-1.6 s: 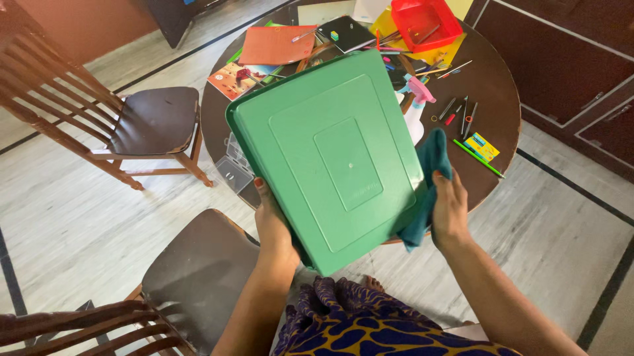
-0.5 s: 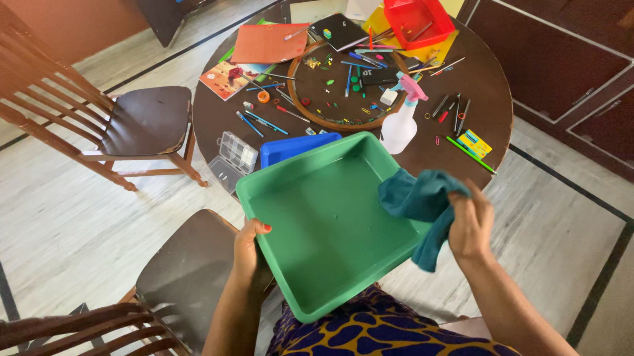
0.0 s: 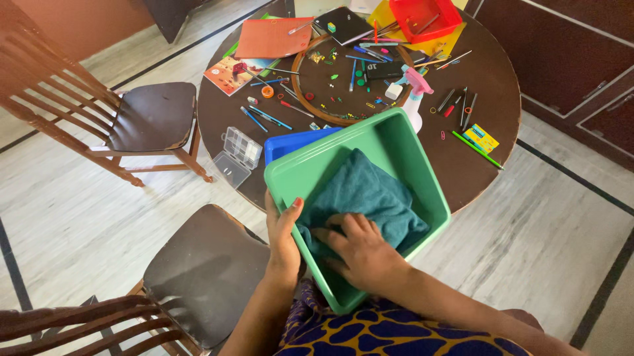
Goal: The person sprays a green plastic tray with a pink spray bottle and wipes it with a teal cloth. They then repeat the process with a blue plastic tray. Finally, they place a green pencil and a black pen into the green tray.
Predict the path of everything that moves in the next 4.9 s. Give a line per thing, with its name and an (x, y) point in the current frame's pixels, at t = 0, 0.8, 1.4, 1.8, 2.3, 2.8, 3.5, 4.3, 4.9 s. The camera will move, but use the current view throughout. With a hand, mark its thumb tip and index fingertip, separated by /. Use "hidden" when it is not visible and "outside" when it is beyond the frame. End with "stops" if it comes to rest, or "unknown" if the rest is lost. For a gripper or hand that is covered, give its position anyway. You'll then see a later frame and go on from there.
green plastic tray: (357, 206) (368, 206) (388, 182) (425, 175) (424, 142) (457, 115) (440, 84) (457, 74) (410, 74)
teal cloth: (365, 200) (366, 192) (426, 171) (411, 174) (436, 198) (422, 182) (456, 112) (456, 125) (452, 146)
left hand: (295, 203)/(290, 182) (298, 212)/(289, 174) (330, 194)/(323, 159) (343, 163)/(347, 144) (356, 142)/(346, 108) (397, 117)/(376, 86) (397, 113)/(380, 73) (405, 110)/(389, 65) (352, 70)/(340, 55)
right hand: (333, 256)/(319, 231) (303, 207)/(291, 182) (388, 156)/(386, 120) (351, 189)/(342, 154) (384, 238)/(363, 215) (396, 159)/(384, 122) (443, 146)/(425, 130) (431, 143)/(409, 134) (431, 146)/(423, 133)

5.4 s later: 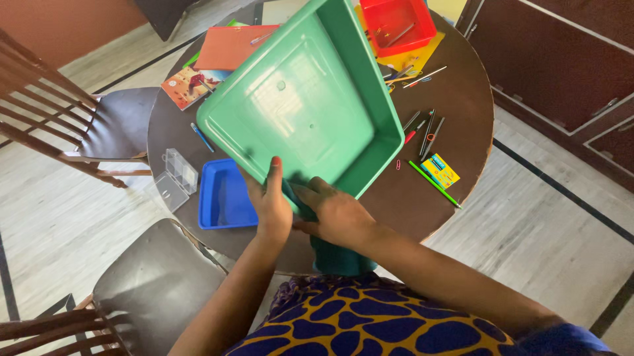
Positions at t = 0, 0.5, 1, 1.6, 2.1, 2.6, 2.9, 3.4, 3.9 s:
green plastic tray: (305, 114) (348, 135) (323, 130) (345, 136) (348, 156) (328, 151) (331, 157) (341, 159) (343, 141)
teal cloth: (335, 242) (397, 217) (438, 201) (376, 234) (419, 205) (412, 221) (349, 174) (336, 185) (328, 155)
left hand: (275, 160)/(250, 140) (300, 169)/(281, 142) (284, 163)/(266, 138) (316, 167)/(272, 129) (321, 169)/(280, 127) (299, 162)/(262, 128) (287, 158)/(281, 143) (282, 163)/(288, 157) (286, 155)/(287, 140)
right hand: (299, 229)/(294, 187) (343, 226)/(327, 220) (388, 193)/(379, 180) (337, 231)/(316, 216) (374, 208)/(362, 200) (391, 196)/(381, 175) (334, 157)/(357, 91) (311, 230)/(301, 188) (300, 187)/(290, 151)

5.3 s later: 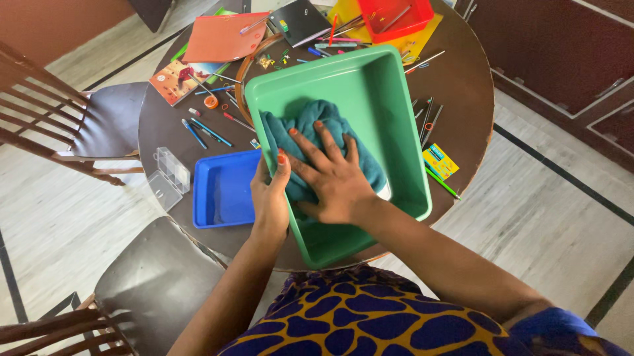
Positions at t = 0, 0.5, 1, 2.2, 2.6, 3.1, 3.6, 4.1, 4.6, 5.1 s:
green plastic tray: (338, 153) (317, 142) (333, 139) (353, 154) (341, 161) (334, 139) (289, 112) (403, 136) (425, 210) (402, 188)
teal cloth: (322, 148) (322, 195) (357, 167) (377, 150) (381, 161) (362, 204) (416, 241) (420, 252) (455, 300) (451, 265)
left hand: (283, 157)/(281, 143) (276, 154)/(253, 126) (300, 153)/(266, 115) (317, 163)/(285, 133) (319, 170)/(284, 135) (313, 168)/(266, 126) (251, 160)/(234, 143) (363, 182)/(340, 150) (334, 228)/(323, 216) (334, 222)/(324, 209)
right hand: (301, 207)/(284, 151) (327, 231)/(297, 228) (360, 198)/(347, 198) (324, 126)/(309, 103) (372, 115)/(370, 98) (343, 191)/(341, 175) (411, 199)/(399, 212) (417, 215)/(407, 216) (450, 264)/(447, 267) (436, 218)/(447, 235)

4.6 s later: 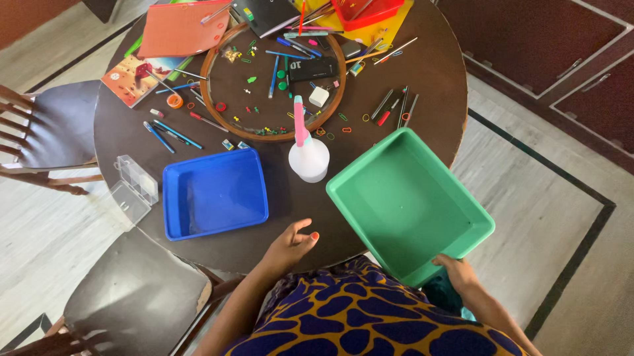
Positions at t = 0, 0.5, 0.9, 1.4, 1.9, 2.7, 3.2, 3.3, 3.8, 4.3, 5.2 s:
green plastic tray: (409, 206) (385, 184) (377, 181) stops
teal cloth: (444, 295) (438, 260) (455, 272) (314, 241) (254, 223) (214, 257) stops
blue plastic tray: (215, 194) (215, 194) (215, 194) (217, 194) (186, 192) (194, 185) (187, 189) (196, 183) (218, 190) (227, 200) (228, 226)
white spray bottle with pink trigger head: (307, 150) (307, 150) (307, 150) (307, 150) (307, 150) (292, 144) (229, 234) (238, 247) (257, 260) (269, 265) (278, 276)
left hand: (317, 235)/(306, 221) (316, 228)/(306, 214) (299, 239)/(284, 223) (247, 235)/(249, 222) (221, 224)/(224, 216) (188, 189)/(197, 182) (165, 182)/(177, 180) (162, 185)/(173, 178) (168, 192)/(185, 180) (186, 197)/(198, 188) (212, 218)/(220, 223)
right hand: (437, 255)/(435, 258) (421, 210)/(433, 225) (430, 235)/(450, 252) (313, 210)/(325, 220) (294, 191)/(302, 185) (304, 131)/(321, 98) (240, 235)/(238, 210) (246, 249)/(244, 226) (267, 252)/(264, 225) (289, 237)/(282, 208) (292, 254)/(279, 230)

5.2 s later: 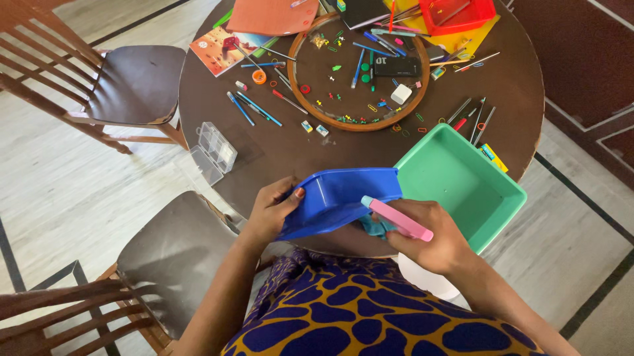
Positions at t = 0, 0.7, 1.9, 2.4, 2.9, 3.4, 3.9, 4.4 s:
blue plastic tray: (337, 201) (300, 165) (296, 167) (271, 163) (221, 226) (242, 212) (213, 190) (190, 195)
white spray bottle with pink trigger head: (418, 255) (422, 246) (420, 250) (411, 238) (383, 269) (350, 230) (309, 224) (252, 248)
left hand: (301, 192)/(302, 198) (227, 166)/(251, 157) (229, 181)/(257, 164) (189, 174)/(219, 152) (124, 202)/(167, 199) (170, 226)/(195, 208) (157, 240)/(146, 217) (127, 249)/(121, 242)
right hand: (393, 239)/(378, 214) (405, 224)/(394, 200) (392, 224)/(382, 203) (414, 232)/(386, 190) (387, 262)/(347, 251) (351, 239)/(317, 221) (313, 207)/(282, 196) (256, 239)/(242, 230)

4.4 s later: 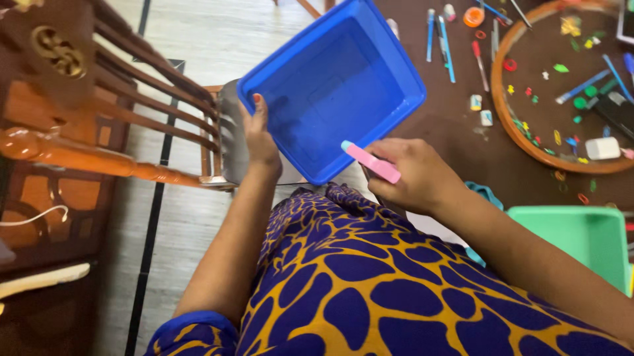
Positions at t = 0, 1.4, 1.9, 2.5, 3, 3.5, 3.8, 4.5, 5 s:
teal cloth: (482, 213) (482, 213) (482, 213) (482, 213) (475, 220) (463, 157) (380, 145) (392, 145) (357, 196)
blue plastic tray: (332, 91) (347, 95) (342, 89) (350, 103) (351, 114) (343, 120) (337, 128) (370, 122) (372, 145)
white spray bottle with pink trigger head: (404, 198) (450, 166) (487, 79) (466, 70) stops
left hand: (256, 97)/(251, 86) (264, 87)/(275, 75) (269, 69)/(276, 59) (281, 81)/(285, 69) (281, 103)/(282, 90) (279, 118)/(271, 104) (281, 127)/(267, 106) (288, 119)/(289, 98) (296, 131)/(296, 103)
right hand: (374, 181)/(366, 162) (455, 160)/(456, 136) (491, 86)/(520, 71) (475, 155)/(501, 143) (460, 221)/(464, 211) (484, 99)/(483, 100) (368, 97)/(377, 75) (343, 129)/(357, 84) (335, 199)/(317, 170)

